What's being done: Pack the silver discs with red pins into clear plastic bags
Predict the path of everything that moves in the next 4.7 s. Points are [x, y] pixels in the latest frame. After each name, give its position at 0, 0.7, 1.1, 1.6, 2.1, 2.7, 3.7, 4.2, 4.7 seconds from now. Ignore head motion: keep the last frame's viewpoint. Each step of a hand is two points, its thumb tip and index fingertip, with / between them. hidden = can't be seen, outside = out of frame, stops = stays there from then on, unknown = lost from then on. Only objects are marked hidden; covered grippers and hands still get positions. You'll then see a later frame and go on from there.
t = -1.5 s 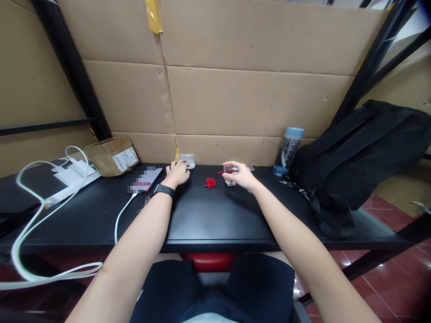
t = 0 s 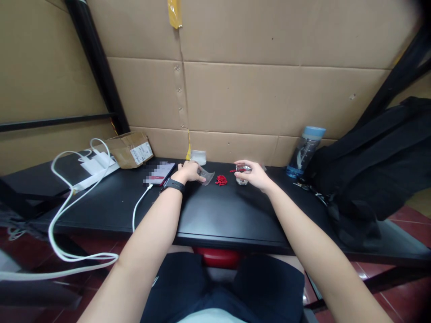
silver disc set with red pins: [238, 169] [239, 170] [230, 176] [223, 193] [215, 197] [211, 200] [207, 192] [206, 195] [204, 196]
clear plastic bag: [205, 176] [205, 179] [201, 191] [204, 191] [204, 192] [207, 196] [205, 197] stops
left hand: [205, 181]/[203, 172] [204, 187]/[204, 178] [204, 205]/[206, 202] [209, 212]/[215, 206] [210, 216]/[217, 209] [210, 218]/[216, 211] [200, 206]/[202, 202] [195, 199]/[192, 206] [194, 201]/[198, 186]
right hand: [235, 175]/[234, 165] [235, 176]/[234, 166] [230, 184]/[225, 172] [223, 205]/[218, 193] [219, 205]/[211, 194] [211, 193]/[209, 184] [216, 196]/[214, 198] [212, 194]/[214, 192] [212, 198]/[203, 189]

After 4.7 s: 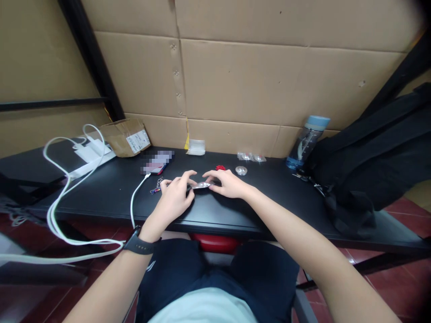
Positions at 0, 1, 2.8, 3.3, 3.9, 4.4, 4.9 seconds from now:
silver disc set with red pins: [203, 185] [206, 185] [232, 155] stops
clear plastic bag: [202, 185] [205, 186] [231, 155] stops
left hand: [193, 189]/[197, 175] [198, 192]/[197, 177] [221, 128]/[220, 115] unknown
right hand: [211, 187]/[202, 178] [212, 187]/[212, 184] [240, 163]/[239, 163] [246, 160]/[244, 160] [242, 169]/[242, 162] [238, 167]/[239, 161] [240, 173]/[239, 164]

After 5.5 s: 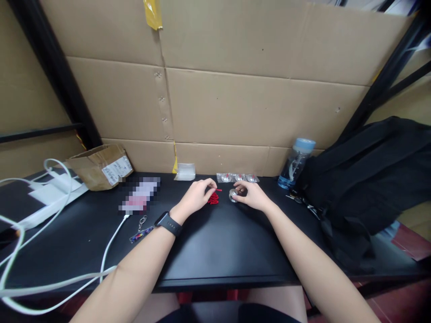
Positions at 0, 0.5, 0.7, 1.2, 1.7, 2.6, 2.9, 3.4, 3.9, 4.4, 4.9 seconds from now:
silver disc: [234, 193] [231, 191] [229, 188] [223, 188] [225, 188] [226, 201] [227, 215] stops
red pin: [218, 190] [216, 189] [218, 188] [219, 185] [221, 186] [227, 206] [230, 213] stops
silver disc: hidden hidden hidden [234, 194] hidden hidden hidden [234, 196] [234, 196] [233, 193] [225, 187]
left hand: [214, 189]/[217, 189] [216, 189]/[219, 189] [218, 187]/[219, 187] [221, 186]/[223, 187] [223, 186]/[224, 187] [222, 197]/[223, 195] [207, 201]/[207, 201] [204, 202]/[205, 203] [205, 199]/[205, 201] [215, 189]/[216, 190] [221, 187]/[222, 189]
right hand: [234, 198]/[233, 188] [230, 197]/[230, 187] [229, 195]/[229, 183] [223, 197]/[225, 181] [224, 193]/[228, 183] [229, 196]/[229, 199] [230, 208]/[231, 211] [234, 202]/[230, 193] [235, 200]/[231, 194] [234, 196]/[231, 189] [225, 194]/[227, 181]

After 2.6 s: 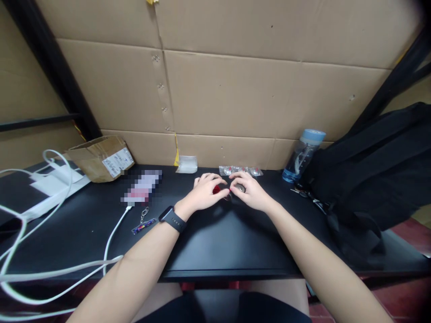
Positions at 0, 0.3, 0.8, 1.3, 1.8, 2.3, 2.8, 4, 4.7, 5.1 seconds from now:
silver disc: [229, 194] [229, 208] [229, 209] [229, 209] [229, 209] [229, 209] [229, 209] [229, 209] [229, 203] [229, 185]
red pin: [230, 199] [232, 206] [229, 207] [229, 207] [229, 207] [229, 207] [229, 207] [229, 207] [229, 199] [232, 181]
silver disc: hidden hidden [237, 188] [237, 189] [236, 186] [228, 179] [227, 181] [230, 194] [220, 185] [225, 183]
red pin: hidden hidden hidden hidden [217, 183] [223, 178] [224, 178] [229, 190] [218, 182] [222, 182]
left hand: [224, 190]/[226, 187] [209, 193]/[210, 193] [207, 194]/[207, 195] [207, 191]/[207, 194] [217, 181]/[219, 183] [224, 179]/[225, 181] [225, 179]/[226, 182] [229, 191]/[228, 192] [220, 181]/[216, 184] [224, 180]/[218, 183]
right hand: [232, 189]/[231, 192] [233, 201]/[233, 204] [236, 194]/[233, 185] [237, 193]/[234, 187] [237, 189]/[234, 182] [228, 186]/[229, 173] [226, 188]/[231, 179] [231, 187]/[231, 190] [230, 200]/[228, 201] [230, 183]/[232, 183]

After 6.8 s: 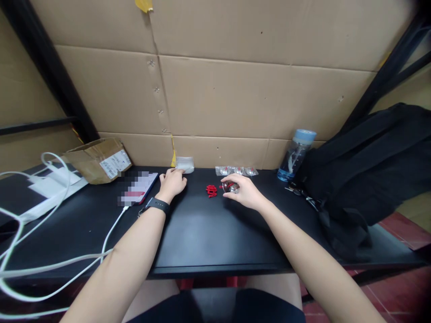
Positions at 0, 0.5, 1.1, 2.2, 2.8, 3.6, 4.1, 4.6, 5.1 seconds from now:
silver disc: [226, 187] [225, 187] [226, 187] [220, 195] [219, 218] [212, 218] [209, 212] [204, 214] [198, 212]
red pin: [230, 185] [229, 185] [230, 186] [225, 192] [223, 212] [211, 214] [207, 212] [205, 211] [199, 207]
silver disc: [224, 187] [224, 187] [224, 188] [219, 196] [219, 220] [213, 221] [210, 214] [204, 216] [198, 214]
red pin: [221, 187] [220, 187] [220, 188] [215, 197] hidden hidden hidden hidden hidden
clear plastic bag: hidden [177, 160] [181, 169] [203, 212] [200, 210] [201, 209] [195, 204] [195, 209] [197, 216]
left hand: [183, 178]/[187, 173] [177, 164]/[179, 161] [182, 176]/[177, 177] [202, 236]/[207, 226] [203, 243]/[214, 229] [204, 245]/[215, 233] [203, 243]/[212, 225] [203, 243]/[209, 226] [200, 248]/[207, 236]
right hand: [224, 195]/[221, 183] [224, 196]/[221, 184] [224, 197]/[220, 185] [219, 206]/[215, 193] [222, 229]/[218, 218] [221, 226]/[210, 214] [209, 220]/[206, 209] [208, 219]/[204, 206] [201, 211]/[199, 203]

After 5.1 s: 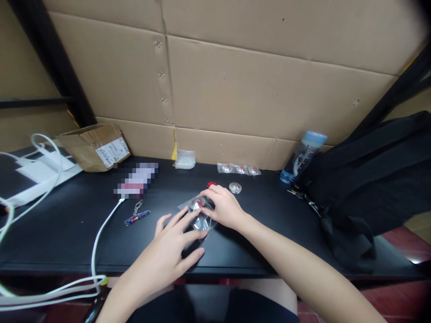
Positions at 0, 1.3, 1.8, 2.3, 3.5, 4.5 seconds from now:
silver disc: [198, 210] [198, 213] [200, 213] [209, 166] [216, 166] [214, 167]
red pin: [199, 205] hidden [203, 212] [212, 166] hidden hidden
silver disc: [198, 212] [198, 214] [199, 214] [208, 167] [216, 166] [214, 168]
clear plastic bag: [197, 214] [196, 214] [196, 214] [207, 166] [215, 165] [211, 167]
left hand: [199, 248]/[206, 235] [194, 221]/[194, 212] [190, 215]/[191, 217] [204, 165]/[202, 170] [210, 170]/[216, 169] [211, 195]/[211, 195]
right hand: [201, 209]/[200, 201] [207, 214]/[198, 208] [208, 209]/[199, 202] [242, 178]/[234, 174] [235, 191]/[231, 188] [235, 189]/[233, 184]

